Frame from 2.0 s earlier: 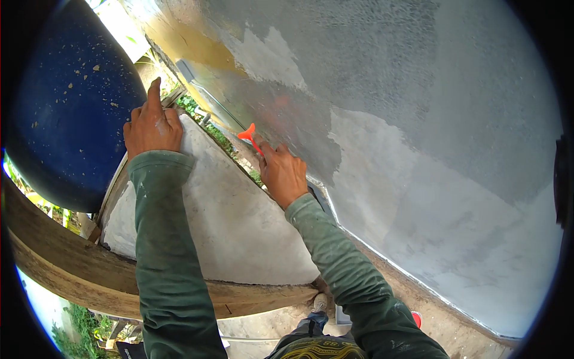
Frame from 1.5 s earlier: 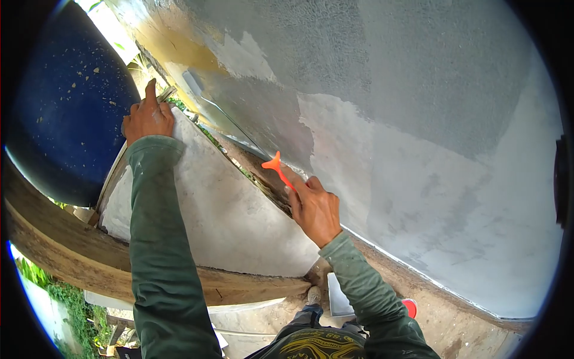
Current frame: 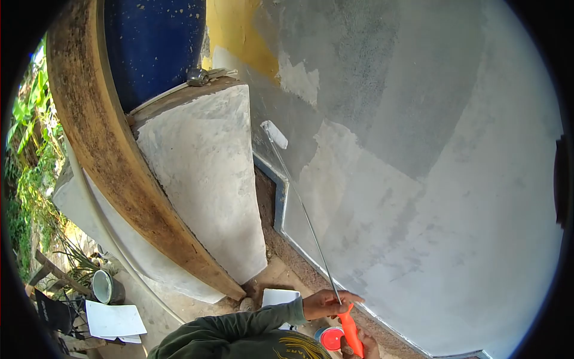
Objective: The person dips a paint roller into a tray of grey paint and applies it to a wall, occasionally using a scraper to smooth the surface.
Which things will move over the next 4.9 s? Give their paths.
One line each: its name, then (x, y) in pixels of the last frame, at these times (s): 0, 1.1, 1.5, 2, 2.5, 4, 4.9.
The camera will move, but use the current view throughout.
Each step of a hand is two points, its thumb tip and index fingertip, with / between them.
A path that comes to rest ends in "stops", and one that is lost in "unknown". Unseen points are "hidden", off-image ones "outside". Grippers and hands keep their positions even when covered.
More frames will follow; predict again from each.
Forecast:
long paint roller with orange handle: (312, 229) (356, 220) (348, 210) (322, 180) (349, 218) (318, 210) (312, 200)
left hand: (345, 308)/(357, 302) (268, 163)/(271, 152) (225, 73)/(221, 58) (227, 78)/(222, 61) stops
right hand: (363, 333)/(347, 327) (380, 316)/(389, 299) (379, 303)/(386, 286) (360, 268)/(364, 245) (377, 305)/(381, 291) (343, 291)/(350, 274) (339, 284)/(346, 266)

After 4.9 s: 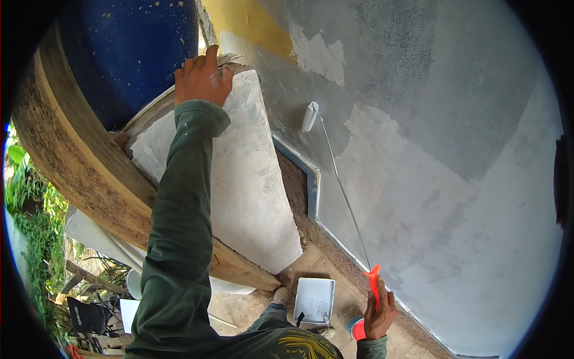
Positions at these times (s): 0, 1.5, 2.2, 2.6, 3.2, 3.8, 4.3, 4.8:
long paint roller with orange handle: (346, 199) (334, 156) (302, 123) (282, 102) (258, 78) (258, 75) (285, 106) (320, 144)
right hand: (373, 295)/(382, 277) (378, 250)/(383, 228) (342, 198)/(345, 176) (317, 162)/(317, 140) (284, 123)/(283, 105) (284, 122)/(283, 104) (317, 174)/(321, 152) (360, 228)/(364, 206)

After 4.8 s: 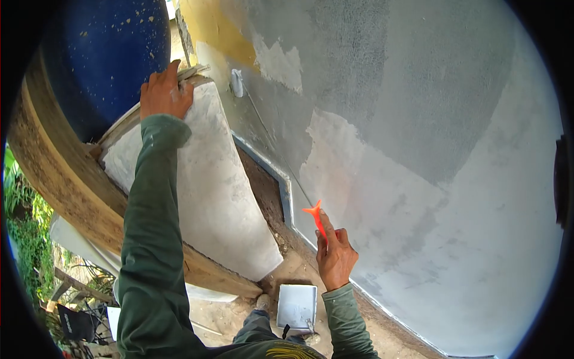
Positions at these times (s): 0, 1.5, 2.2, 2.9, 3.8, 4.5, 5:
long paint roller with orange handle: (279, 153) (298, 346) (287, 341) (286, 335) stops
left hand: (183, 82)/(177, 61) (225, 358)/(225, 351) outside outside outside stops
right hand: (322, 235)/(325, 213) outside outside outside/(287, 356) (282, 357)/(288, 352) outside/(288, 358) (283, 358)/(289, 353)

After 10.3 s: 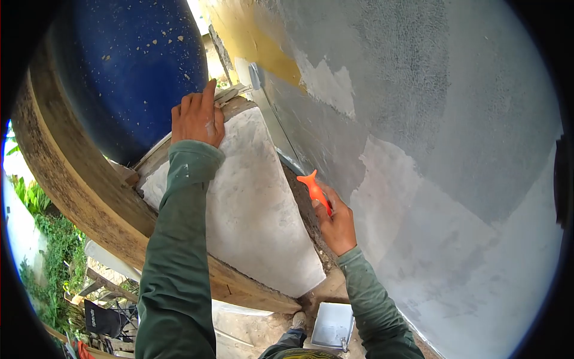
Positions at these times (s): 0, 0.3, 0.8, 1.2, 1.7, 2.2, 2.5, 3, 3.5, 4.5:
long paint roller with orange handle: (286, 136) (275, 119) (257, 101) (263, 107) (297, 150) (339, 209) (363, 238) (386, 269) (341, 222) (347, 229)
right hand: (318, 202)/(322, 183) (302, 173)/(305, 157) (277, 140)/(280, 129) (284, 146)/(288, 134) (327, 216)/(330, 199) (369, 294)/(373, 274) (390, 333)/(396, 313) outside/(410, 349) (368, 309)/(375, 289) (373, 318)/(376, 304)

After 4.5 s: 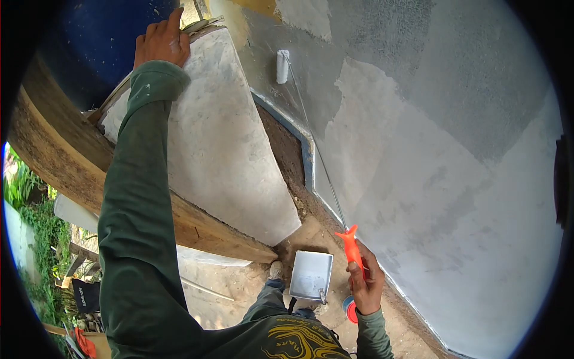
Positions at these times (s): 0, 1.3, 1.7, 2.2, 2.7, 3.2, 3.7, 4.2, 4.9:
long paint roller with orange handle: (321, 159) (253, 65) (239, 51) (247, 58) (278, 99) (311, 146) (340, 199) (386, 220) (358, 180)
right hand: (353, 262)/(356, 246) (275, 115)/(279, 102) (255, 90)/(261, 80) (269, 105)/(274, 93) (308, 173)/(312, 155) (345, 244)/(350, 224) (369, 324)/(375, 299) outside/(404, 335) (385, 319)/(397, 292)

